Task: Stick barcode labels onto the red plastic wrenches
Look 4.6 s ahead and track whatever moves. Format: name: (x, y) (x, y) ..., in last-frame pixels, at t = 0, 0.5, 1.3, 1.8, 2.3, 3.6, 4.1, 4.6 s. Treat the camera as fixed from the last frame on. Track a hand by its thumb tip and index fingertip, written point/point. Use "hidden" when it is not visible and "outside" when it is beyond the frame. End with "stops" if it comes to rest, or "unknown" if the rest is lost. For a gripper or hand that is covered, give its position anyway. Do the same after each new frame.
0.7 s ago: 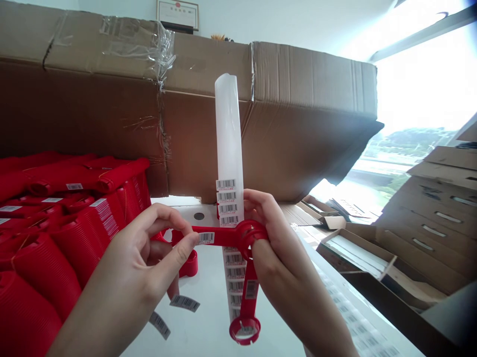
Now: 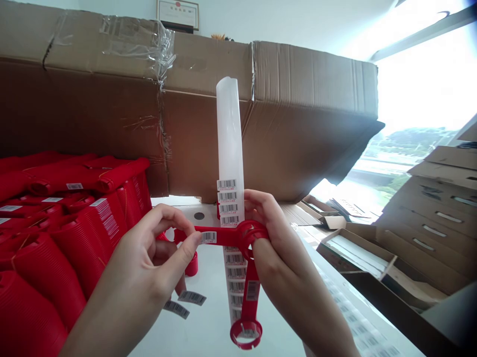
bunch of red plastic wrenches: (237, 240) (237, 238) (234, 225) (240, 225) (247, 222) (244, 222) (243, 226) (229, 236)
long strip of barcode labels: (232, 208) (232, 207) (235, 202) (241, 199) (248, 202) (248, 207) (242, 209) (229, 208)
small barcode label: (209, 237) (211, 230) (210, 217) (217, 219) (228, 220) (229, 225) (242, 266) (228, 272)
small barcode label: (192, 297) (192, 273) hidden hidden hidden hidden hidden hidden
small barcode label: (177, 309) (184, 282) hidden hidden hidden hidden hidden hidden
left hand: (212, 235)/(193, 235) (207, 220)/(177, 220) (196, 200)/(187, 202) (206, 208)/(189, 203) (169, 201)/(176, 220) (166, 210)/(183, 221) unknown
right hand: (249, 234)/(231, 201) (250, 230)/(233, 200) (245, 213)/(234, 192) (252, 211)/(241, 189) (249, 201)/(245, 188) (244, 201)/(244, 191) (246, 208)/(241, 195) (240, 232)/(229, 204)

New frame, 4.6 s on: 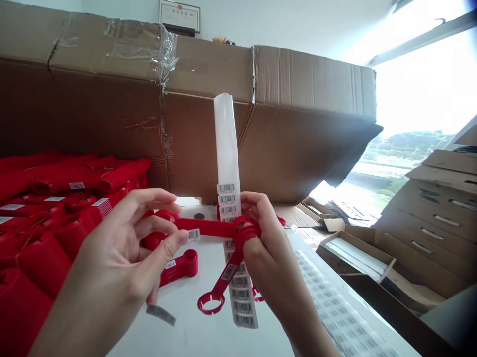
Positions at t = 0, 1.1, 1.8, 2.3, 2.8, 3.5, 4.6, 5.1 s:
bunch of red plastic wrenches: (230, 236) (226, 240) (226, 238) (228, 230) (227, 230) (231, 229) (233, 234) (226, 246)
long strip of barcode labels: (230, 208) (222, 214) (223, 215) (227, 210) (230, 208) (232, 215) (232, 207) (221, 217)
small barcode label: (229, 272) (224, 281) (222, 280) (220, 269) (220, 270) (235, 273) hidden hidden
small barcode label: hidden (199, 236) (202, 229) (205, 220) (205, 222) (208, 224) (233, 269) (230, 287)
small barcode label: hidden (183, 287) (184, 271) hidden hidden hidden (176, 225) (197, 242)
small barcode label: hidden hidden hidden hidden hidden hidden (229, 188) (215, 197)
small barcode label: hidden hidden hidden hidden hidden hidden (230, 199) (217, 209)
right hand: (241, 232)/(231, 205) (238, 239)/(225, 212) (235, 239)/(222, 211) (234, 219)/(228, 202) (233, 221)/(230, 201) (234, 209)/(229, 199) (241, 224)/(234, 202) (233, 234)/(225, 210)

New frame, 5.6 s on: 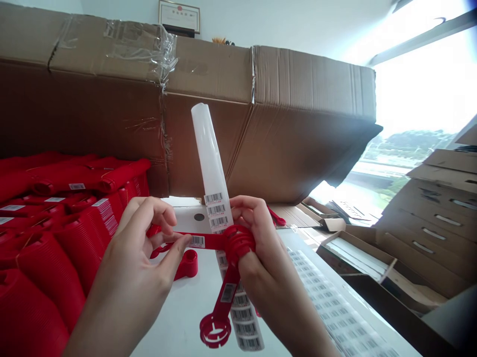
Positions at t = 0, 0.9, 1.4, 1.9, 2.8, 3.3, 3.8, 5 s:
bunch of red plastic wrenches: (227, 248) (235, 239) (221, 245) (205, 243) (247, 236) (249, 240) (244, 247) (244, 255)
long strip of barcode labels: (219, 218) (225, 214) (209, 218) (199, 220) (241, 212) (240, 214) (234, 219) (230, 221)
small barcode label: (228, 293) (233, 283) (221, 279) (233, 274) (253, 267) (257, 278) (253, 285) (251, 292)
small barcode label: (196, 241) (207, 229) (195, 239) (205, 235) (225, 228) (236, 265) (234, 273) (230, 278)
small barcode label: (214, 197) (222, 192) (202, 204) (192, 209) (168, 180) (140, 171) (184, 223) (211, 238)
small barcode label: (216, 210) (223, 204) (206, 214) (196, 218) (168, 192) (153, 187) (183, 250) (200, 291)
left hand: (191, 228)/(170, 228) (201, 214)/(180, 204) (202, 206)/(198, 208) (193, 215)/(189, 223) (183, 207)/(167, 186) (181, 218)/(141, 182) (182, 221)/(165, 223) (213, 232)/(200, 240)
right hand: (232, 239)/(224, 210) (235, 220)/(230, 206) (233, 247)/(214, 220) (225, 241)/(202, 229) (247, 216)/(240, 197) (242, 219)/(235, 203) (245, 230)/(231, 211) (245, 239)/(232, 220)

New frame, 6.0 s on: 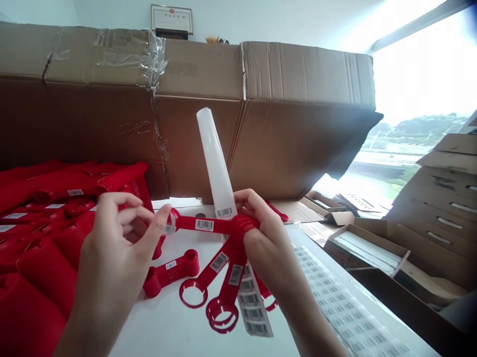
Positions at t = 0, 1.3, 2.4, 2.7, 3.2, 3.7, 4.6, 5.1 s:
bunch of red plastic wrenches: (232, 241) (232, 239) (231, 251) (232, 253) (233, 249) (227, 248) outside outside
long strip of barcode labels: (226, 213) (231, 205) (221, 217) (221, 218) (222, 217) (213, 218) (244, 294) (231, 289)
small barcode label: (204, 225) (205, 234) (241, 287) (240, 290) (237, 292) (237, 274) hidden hidden
small barcode label: (170, 228) (138, 194) (198, 232) (199, 232) (201, 229) (198, 246) hidden hidden
left hand: (177, 208)/(143, 211) (158, 207)/(137, 193) (196, 229)/(189, 232) (196, 229)/(190, 232) (191, 207)/(170, 199) (196, 229)/(196, 230) (256, 315)/(248, 302) outside
right hand: (237, 225)/(225, 210) (232, 219)/(228, 205) (230, 226)/(220, 217) (227, 227)/(220, 218) (230, 226)/(222, 221) (226, 228)/(215, 213) (281, 356)/outside outside

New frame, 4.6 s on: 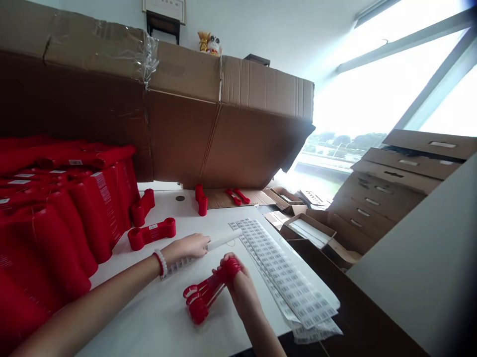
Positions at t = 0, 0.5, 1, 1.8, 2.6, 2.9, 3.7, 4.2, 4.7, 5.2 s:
bunch of red plastic wrenches: (212, 288) (214, 290) (203, 295) (150, 221) (150, 223) (152, 221) (154, 219) (155, 220) stops
long strip of barcode labels: (210, 247) (201, 244) stops
left hand: (214, 251)/(210, 246) (195, 302)/(204, 300) (185, 307)/(198, 303) (127, 228)/(125, 221) (138, 230)/(135, 222) (140, 230)/(136, 220) (142, 227)/(141, 218) (143, 228)/(140, 221) (146, 228)/(145, 218) (157, 224)/(157, 221)
right hand: (223, 260)/(226, 263) (237, 292)/(224, 282) (218, 307)/(207, 288) (157, 221)/(160, 219) (161, 224)/(160, 216) (167, 222)/(167, 217) (173, 220)/(171, 217) (169, 222)/(171, 219) (205, 214)/(203, 205) (233, 242)/(234, 242)

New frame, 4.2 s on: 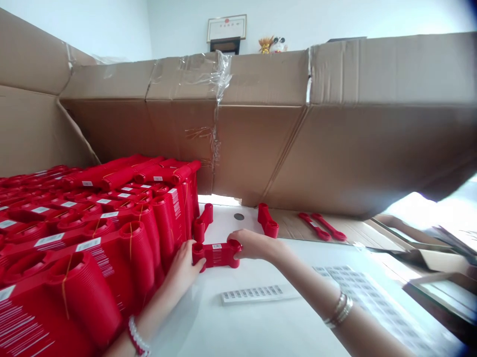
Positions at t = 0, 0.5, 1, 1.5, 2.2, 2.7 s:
yellow rubber band: (324, 307) (324, 307) (333, 314) (329, 308) (255, 243) (234, 246)
left hand: (204, 256)/(201, 245) (208, 257)/(206, 243) (218, 253)/(217, 249) (220, 254)/(220, 245) (226, 258)/(221, 254) (226, 254)/(222, 251)
right hand: (232, 256)/(234, 251) (281, 257)/(274, 240) (331, 315)/(333, 315) (320, 308)/(331, 317) (251, 253)/(247, 227) (238, 267)/(224, 235)

